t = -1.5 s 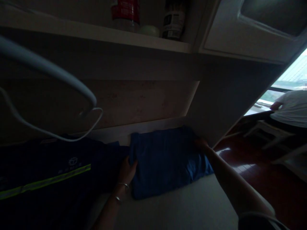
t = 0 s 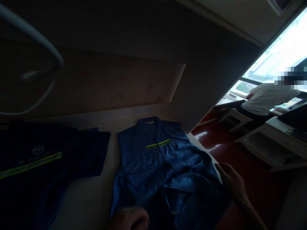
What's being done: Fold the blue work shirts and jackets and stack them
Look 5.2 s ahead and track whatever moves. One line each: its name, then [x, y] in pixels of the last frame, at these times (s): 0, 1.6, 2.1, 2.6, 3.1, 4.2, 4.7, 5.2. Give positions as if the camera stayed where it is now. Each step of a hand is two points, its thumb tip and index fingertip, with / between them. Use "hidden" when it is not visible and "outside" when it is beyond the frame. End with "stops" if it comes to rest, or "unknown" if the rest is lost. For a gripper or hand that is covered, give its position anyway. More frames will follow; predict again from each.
blue work shirt with reflective stripe: [161, 176] [158, 181] [162, 184] [161, 195] [165, 194] hidden hidden outside
right hand: [215, 165]/[216, 167] [181, 157]/[182, 149] [187, 157]/[185, 154] [195, 162]/[197, 152] [179, 145]/[179, 141] unknown

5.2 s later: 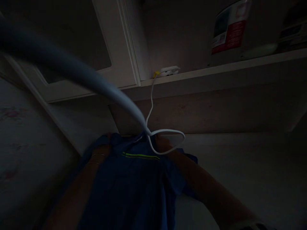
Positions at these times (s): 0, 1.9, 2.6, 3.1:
blue work shirt with reflective stripe: [130, 188] outside stops
right hand: [157, 143]/[155, 136] [254, 229]/[244, 212] outside/[244, 215] outside/[245, 217]

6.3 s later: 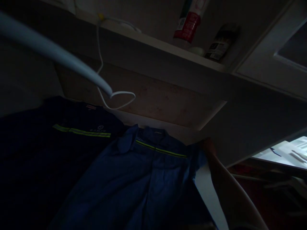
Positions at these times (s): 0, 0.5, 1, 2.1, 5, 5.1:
blue work shirt with reflective stripe: [141, 185] [142, 191] [159, 191] [153, 177] [156, 179] [156, 179]
right hand: [202, 140]/[206, 139] [169, 194]/[168, 182] [180, 192]/[180, 182] [163, 176]/[163, 169] [153, 147]/[152, 143] [169, 150]/[166, 146]

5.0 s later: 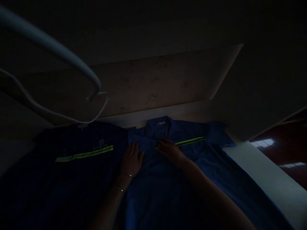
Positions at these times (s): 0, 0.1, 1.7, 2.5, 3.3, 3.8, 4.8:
blue work shirt with reflective stripe: [175, 182] [175, 182] hidden [176, 192] [184, 190] [180, 181] [172, 180]
left hand: [143, 153]/[138, 144] [143, 153]/[138, 144] [143, 153]/[137, 144] [143, 152]/[137, 144] [188, 139]/[192, 135] [178, 134]/[185, 132] [201, 166]/[201, 157]
right hand: [162, 143]/[160, 138] [181, 139]/[178, 135] unknown

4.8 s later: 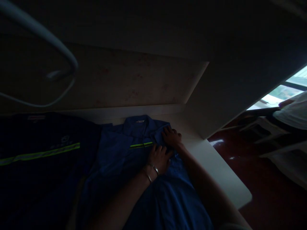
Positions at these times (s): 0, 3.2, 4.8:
blue work shirt with reflective stripe: [144, 176] [144, 153] [156, 146]
right hand: [163, 133]/[164, 128] [178, 122]/[181, 118] [170, 118]/[169, 118]

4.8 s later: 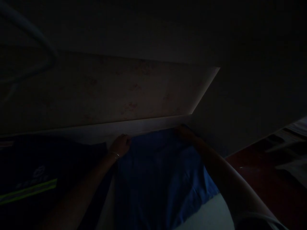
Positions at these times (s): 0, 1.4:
left hand: [130, 141]/[129, 142] [115, 218]/[120, 193]

